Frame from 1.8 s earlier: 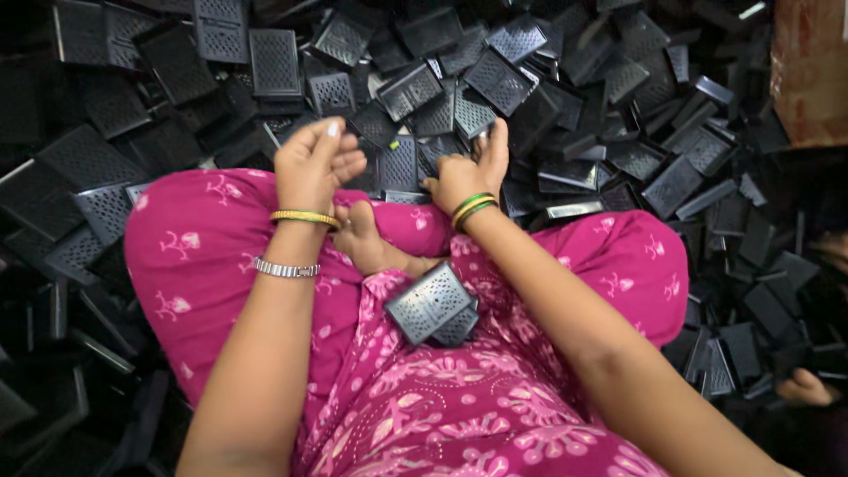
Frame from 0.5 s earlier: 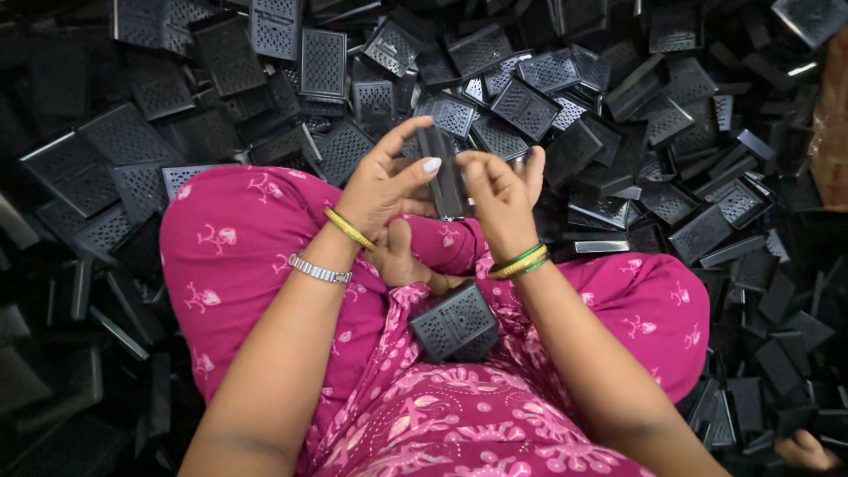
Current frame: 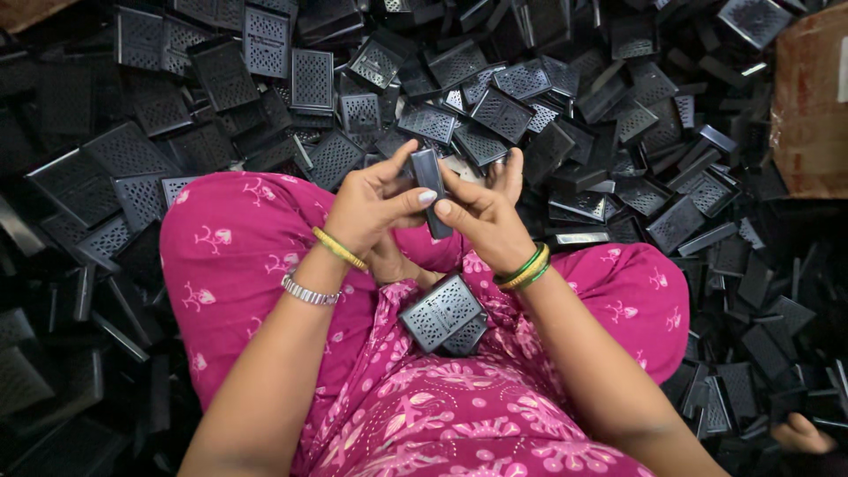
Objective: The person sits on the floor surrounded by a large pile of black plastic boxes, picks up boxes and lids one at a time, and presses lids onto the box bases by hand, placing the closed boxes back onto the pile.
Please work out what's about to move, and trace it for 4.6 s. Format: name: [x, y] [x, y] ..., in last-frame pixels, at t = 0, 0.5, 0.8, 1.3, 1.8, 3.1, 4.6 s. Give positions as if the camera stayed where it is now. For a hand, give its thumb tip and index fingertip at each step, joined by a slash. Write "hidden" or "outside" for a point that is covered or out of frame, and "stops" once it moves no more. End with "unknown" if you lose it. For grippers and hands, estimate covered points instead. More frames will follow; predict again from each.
black perforated plastic box: [441, 311] [441, 311] [452, 291] [436, 294] stops
black plastic box: [431, 192] [514, 300] [501, 355] [496, 305] stops
black plastic box: hidden hidden hidden hidden [381, 185] [418, 180] [462, 340]
left hand: [424, 192]/[419, 143] [498, 300]/[502, 256] [481, 330]/[455, 316] [370, 157]/[373, 157] [391, 163]/[397, 168] [403, 165]/[407, 144] [386, 153]/[386, 148]
right hand: [439, 208]/[437, 167] [516, 278]/[509, 240] [479, 337]/[471, 307] [415, 185]/[431, 183] [429, 167]/[435, 164] [434, 193]/[429, 164] [479, 344]/[464, 306]

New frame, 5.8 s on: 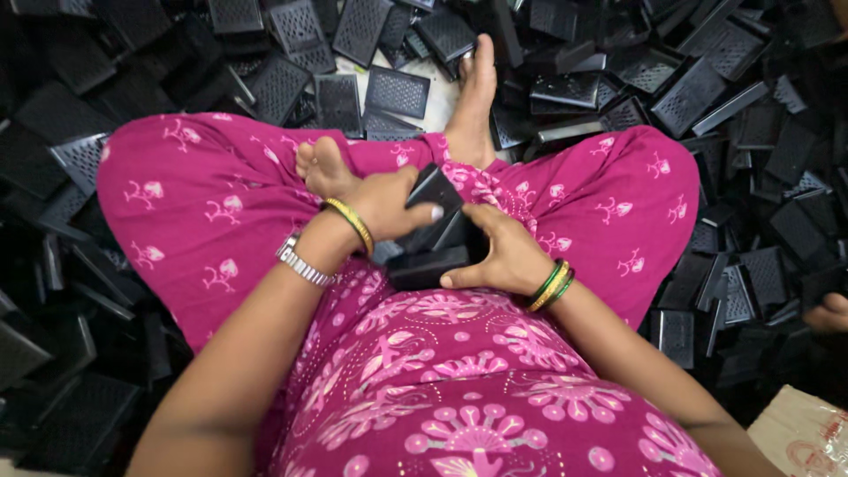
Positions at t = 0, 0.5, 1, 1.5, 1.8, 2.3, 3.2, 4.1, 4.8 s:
black perforated plastic box: [432, 201] [384, 194] [340, 155] [468, 202] [471, 217] [706, 322] hidden hidden hidden
black perforated plastic box: [404, 242] [377, 238] [335, 98] hidden hidden hidden hidden hidden hidden
black plastic box: [461, 236] [438, 245] [425, 249] [651, 205] hidden hidden hidden hidden hidden
black plastic box: [428, 268] [434, 260] [426, 258] [666, 208] hidden hidden hidden hidden hidden
left hand: [434, 217]/[412, 192] [394, 212]/[374, 171] [357, 162]/[323, 128] [460, 200]/[432, 136] [466, 210]/[449, 148] [654, 300]/[634, 212] [340, 59]/[344, 48] [334, 61]/[355, 61] [365, 58]/[378, 67]
right hand: [449, 284]/[459, 212] [447, 282]/[437, 234] [443, 284]/[419, 238] [686, 249]/[676, 223] outside [718, 346]/[780, 283] unknown

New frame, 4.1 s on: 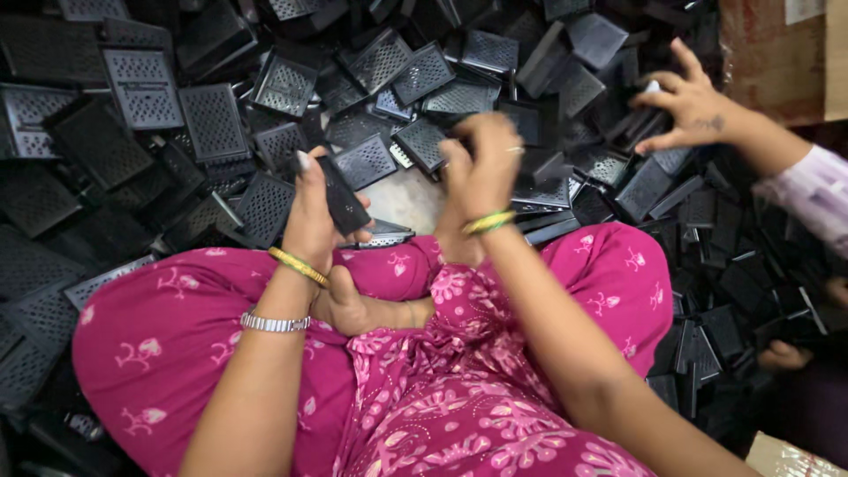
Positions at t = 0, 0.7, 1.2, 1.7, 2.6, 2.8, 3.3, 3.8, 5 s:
black plastic box: hidden [433, 141] [392, 185] [415, 183] [426, 236] [444, 244] [474, 293] [553, 349] [455, 338]
black plastic lid: hidden hidden hidden [400, 213] [401, 238] [412, 248] [443, 274] [494, 290] hidden
left hand: [313, 167]/[330, 158] [341, 157]/[352, 160] [352, 167]/[353, 170] [364, 175]/[361, 176] [398, 221]/[388, 186] [407, 236]/[396, 202] [455, 271]/[432, 215] [506, 288]/[487, 222] [229, 473]/[270, 418]
right hand: [440, 154]/[457, 145] [445, 144]/[451, 108] [397, 218]/[413, 160] [411, 223]/[429, 168] [443, 240]/[428, 206] [452, 258]/[436, 227] [464, 308]/[455, 262] [504, 338]/[515, 271] [454, 327]/[456, 300]

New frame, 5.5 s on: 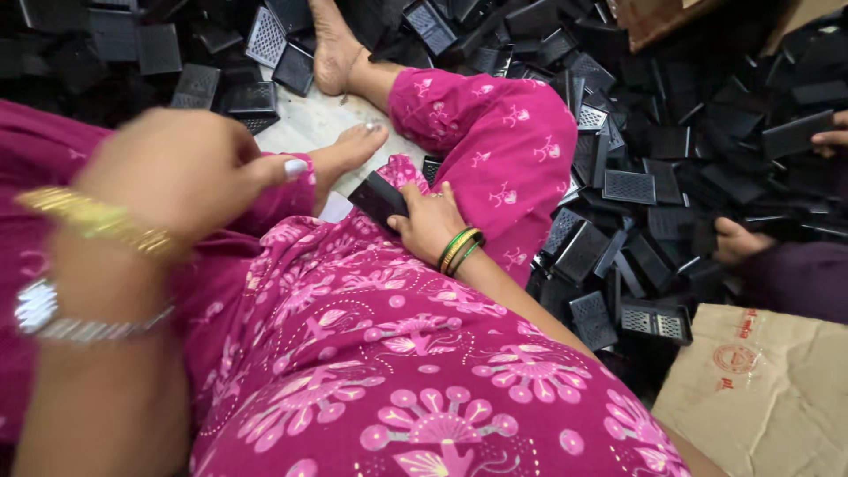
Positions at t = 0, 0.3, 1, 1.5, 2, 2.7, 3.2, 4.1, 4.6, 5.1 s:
black plastic box: [380, 203] [412, 154] [372, 217] [318, 185] hidden hidden hidden hidden hidden hidden
left hand: [277, 173]/[237, 169] [296, 243]/[287, 230] [142, 81]/[141, 97] [37, 269]/[17, 284] [13, 320]/outside [181, 94]/[167, 119] [423, 1]/[419, 16] outside [272, 33]/[233, 33] [189, 92]/[182, 98]
right hand: [395, 219]/[407, 199] [425, 177]/[436, 154] [406, 221]/[392, 184] [164, 139]/[148, 110] outside [136, 122]/[115, 77] outside [47, 169]/outside [304, 51]/[255, 33] [477, 51]/[470, 33]

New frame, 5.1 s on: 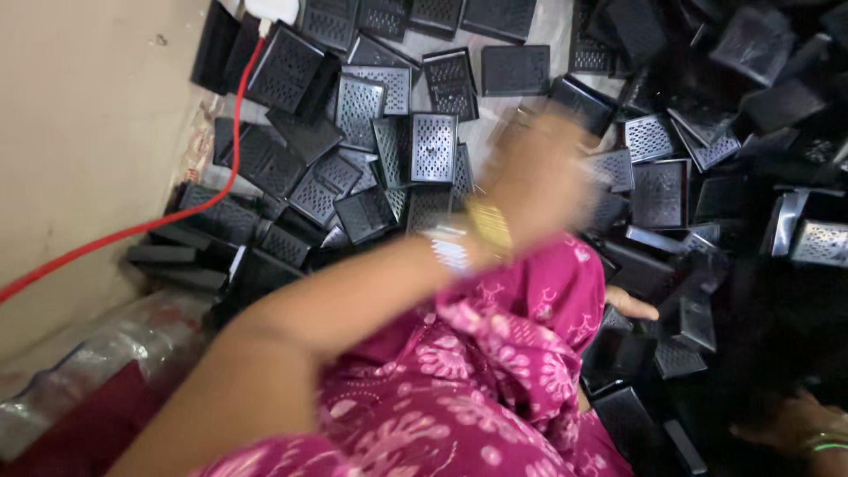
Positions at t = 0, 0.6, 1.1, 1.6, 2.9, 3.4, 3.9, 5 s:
white charger with red cable: [272, 7] [272, 7] [298, 23] hidden [292, 102] stops
left hand: [579, 183]/[569, 177] [286, 68]/[274, 58] [304, 23]/[298, 24] unknown
right hand: [723, 414]/[746, 393] [583, 237]/[591, 203] [411, 186]/[404, 150] [330, 178]/[295, 94] [727, 342]/[723, 303] [390, 236]/[382, 206] [473, 221]/[457, 163] [706, 395]/[752, 359]

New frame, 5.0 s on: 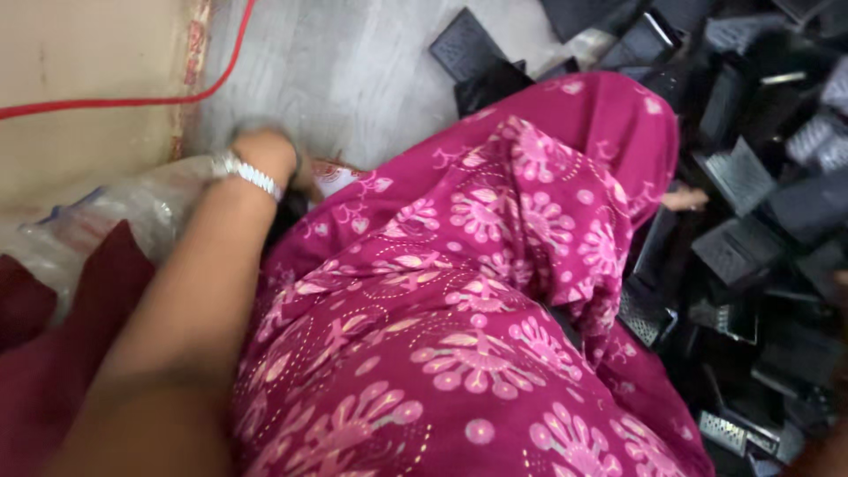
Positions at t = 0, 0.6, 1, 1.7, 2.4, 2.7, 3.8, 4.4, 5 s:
black plastic box: hidden [550, 333] [550, 333] [550, 333] [550, 333] [550, 333] [511, 326] [690, 450] [557, 337]
black plastic box base: outside outside outside outside outside outside outside outside [733, 394]
left hand: [320, 204]/[288, 164] [486, 69]/outside outside outside [322, 16]/outside outside [730, 225]/[701, 241] [840, 285]/[767, 311] [575, 248]/[634, 200]
right hand: [758, 288]/[822, 251] [718, 340]/[756, 331] [696, 362]/[728, 355] [688, 362]/[717, 357] [686, 394]/[733, 413] [692, 333]/[744, 392] [477, 300]/[528, 264] [617, 367]/[649, 364] [502, 306]/[523, 289]

